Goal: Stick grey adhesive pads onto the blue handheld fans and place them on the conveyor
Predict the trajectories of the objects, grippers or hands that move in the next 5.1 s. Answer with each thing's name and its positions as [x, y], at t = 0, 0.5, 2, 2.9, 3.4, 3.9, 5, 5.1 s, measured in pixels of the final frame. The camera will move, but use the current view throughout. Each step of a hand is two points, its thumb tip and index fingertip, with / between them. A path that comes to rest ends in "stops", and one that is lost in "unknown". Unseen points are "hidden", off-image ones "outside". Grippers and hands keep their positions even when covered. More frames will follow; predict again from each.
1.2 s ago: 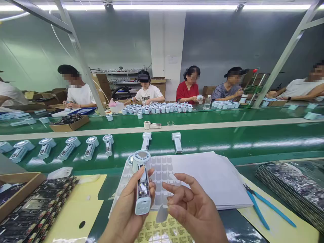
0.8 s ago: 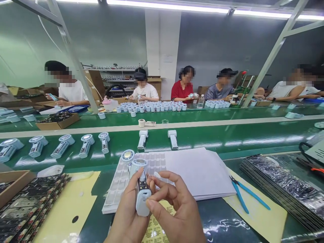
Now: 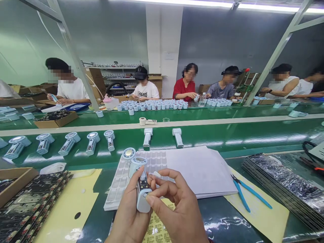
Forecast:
light blue handheld fan: [142, 186] hidden [162, 198] [159, 170] [145, 127] [166, 139] stops
light blue handheld fan: [110, 139] [110, 139] [110, 139] [110, 139] [110, 139] [132, 131] [143, 192] [143, 192]
right hand: [149, 199]/[156, 178] [165, 197]/[173, 166] [187, 208]/[192, 217] [172, 179]/[171, 183] [179, 181]/[171, 168] unknown

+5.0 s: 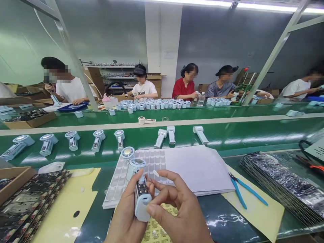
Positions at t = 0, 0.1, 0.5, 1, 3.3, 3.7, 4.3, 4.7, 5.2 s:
light blue handheld fan: [141, 189] [141, 189] [141, 187] [157, 198] [160, 134] stops
light blue handheld fan: [120, 139] [120, 139] [120, 139] [120, 139] [139, 140] [136, 125] [153, 181] [151, 185] [151, 186]
left hand: [143, 173]/[144, 175] [144, 173]/[144, 176] [144, 173]/[145, 177] [162, 189]/[164, 190] [145, 134]/[142, 135] [141, 125]/[142, 129] [156, 170]/[156, 170] [153, 171]/[154, 172] [153, 173]/[154, 174]
right hand: [149, 210]/[155, 177] [149, 210]/[154, 178] [148, 208]/[154, 177] [183, 194]/[184, 185] unknown

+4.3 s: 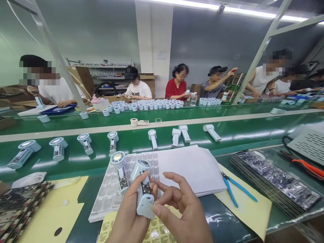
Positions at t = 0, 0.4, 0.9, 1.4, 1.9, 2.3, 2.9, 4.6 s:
light blue handheld fan: [144, 188] [141, 194] [142, 194] [149, 209] [154, 207] [157, 204] [155, 193] [168, 138]
light blue handheld fan: [113, 142] [113, 142] [113, 142] [113, 142] [113, 142] [113, 142] [113, 142] [137, 135]
left hand: [147, 175]/[148, 175] [144, 177]/[145, 178] [144, 179]/[144, 180] [161, 212]/[155, 200] [168, 206]/[157, 200] [167, 209]/[157, 199] [148, 179]/[150, 178] [142, 131]/[141, 133]
right hand: [154, 208]/[163, 177] [149, 211]/[158, 181] [148, 212]/[158, 181] [185, 216]/[185, 222] [183, 228]/[188, 234] [185, 231]/[186, 237] [156, 213]/[162, 217] [158, 157]/[153, 147]

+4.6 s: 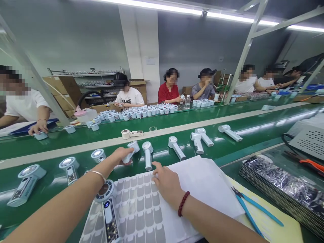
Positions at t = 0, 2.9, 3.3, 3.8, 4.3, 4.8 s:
light blue handheld fan: [131, 151] hidden outside outside outside outside
right hand: [157, 178]/[151, 166] outside/[148, 230] outside/[145, 238] outside outside outside

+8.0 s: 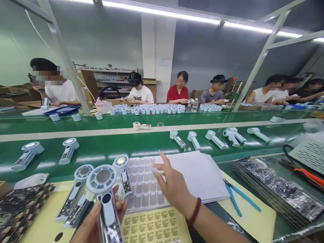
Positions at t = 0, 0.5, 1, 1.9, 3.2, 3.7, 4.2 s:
light blue handheld fan: hidden hidden [122, 190] [122, 204] [136, 212] [139, 215] [142, 219]
right hand: [155, 175]/[157, 154] [158, 167]/[159, 156] [156, 170]/[161, 155] [132, 227]/[143, 185] [148, 222]/[160, 178] [176, 206]/[176, 213] [171, 212]/[175, 221]

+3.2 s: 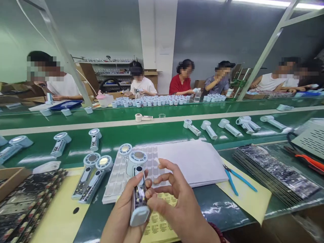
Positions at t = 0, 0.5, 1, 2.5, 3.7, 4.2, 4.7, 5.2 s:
light blue handheld fan: [139, 188] [143, 189] [146, 191] [135, 131] [151, 134] stops
light blue handheld fan: [95, 138] [95, 138] [95, 138] [95, 138] [138, 182] [136, 188] [135, 188] [143, 192]
grey adhesive pad: hidden hidden hidden hidden [149, 209] [139, 205] [139, 204] hidden
right hand: [150, 197]/[160, 162] [176, 188]/[176, 193] [171, 190]/[174, 197] [167, 167]/[159, 157] [155, 201]/[161, 174] [141, 201]/[150, 179] [142, 203]/[151, 178] [178, 190]/[179, 196]

